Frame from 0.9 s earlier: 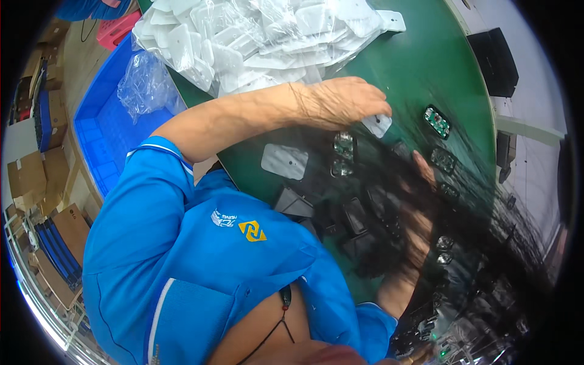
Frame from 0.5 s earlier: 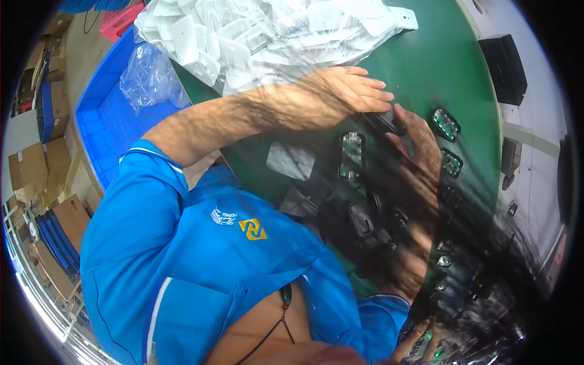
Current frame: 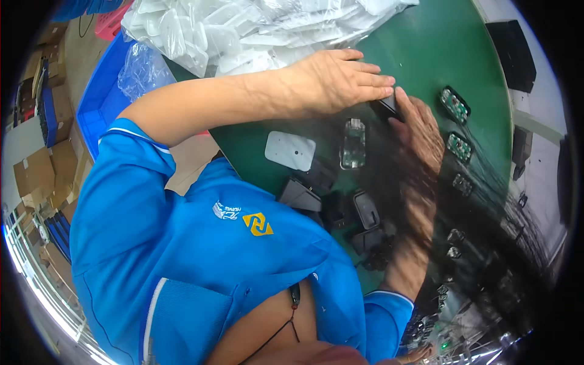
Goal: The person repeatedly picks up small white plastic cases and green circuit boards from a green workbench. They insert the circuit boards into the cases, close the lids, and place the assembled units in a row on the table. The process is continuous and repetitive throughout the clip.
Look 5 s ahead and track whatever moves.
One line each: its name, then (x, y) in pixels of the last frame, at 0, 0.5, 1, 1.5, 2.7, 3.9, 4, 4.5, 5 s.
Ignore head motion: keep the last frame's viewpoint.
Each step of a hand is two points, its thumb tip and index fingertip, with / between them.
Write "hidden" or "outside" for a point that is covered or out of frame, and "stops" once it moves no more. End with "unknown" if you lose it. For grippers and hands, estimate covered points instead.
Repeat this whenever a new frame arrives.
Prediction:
white plastic lid: (414, 83) (424, 69) (422, 47) (428, 43) stops
black case with circuit board: (388, 106) (429, 64) (426, 59) (423, 55) stops
white plastic lid: hidden hidden hidden hidden hidden (429, 192) (424, 197) (431, 218) (433, 196)
small black plastic insert: hidden hidden hidden hidden hidden (427, 202) (423, 198) (445, 215) (432, 210)
left hand: (354, 98)/(387, 90) (412, 61)/(405, 51) (407, 35)/(402, 24) (233, 42)/(229, 36) unknown
right hand: (396, 117)/(397, 92) (470, 118)/(470, 104) (403, 266)/(409, 266) (403, 261)/(405, 263) (436, 254)/(437, 255) (421, 212)/(425, 210) (421, 210)/(426, 208) (436, 226)/(441, 224) (427, 220)/(436, 222)

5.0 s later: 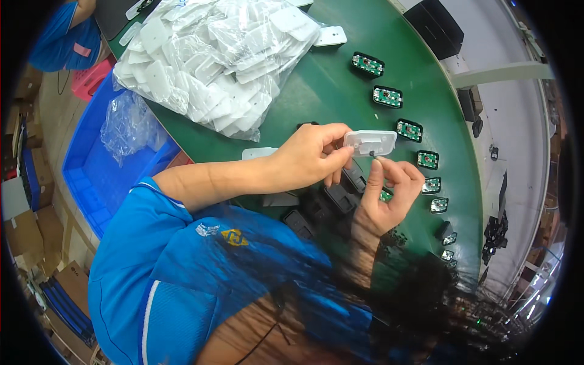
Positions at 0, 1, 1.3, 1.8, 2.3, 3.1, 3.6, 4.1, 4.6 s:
black case with circuit board: (388, 97) (388, 97) (388, 97) (388, 97) (388, 97) (373, 136) (345, 109) (332, 109) (344, 95)
white plastic lid: (370, 142) (374, 164) (368, 156) (368, 166) (344, 115) (344, 104) (328, 111) (337, 100) (346, 89)
small black plastic insert: (372, 153) (366, 162) (364, 164) (353, 135) (342, 110) hidden hidden hidden hidden
left hand: (350, 153)/(359, 149) (357, 171)/(363, 164) (354, 166)/(355, 160) (354, 172)/(351, 167) (339, 97)/(340, 97) (335, 119)/(339, 96) (313, 100)/(339, 90) (307, 110)/(331, 97) (330, 94)/(333, 79)
right hand: (373, 164)/(381, 162) (364, 173)/(370, 175) (365, 171)/(378, 168) (363, 170)/(373, 168) (382, 115)/(391, 107) (377, 149)/(386, 131) (356, 122)/(358, 101) (345, 121)/(341, 102) (362, 77)/(363, 66)

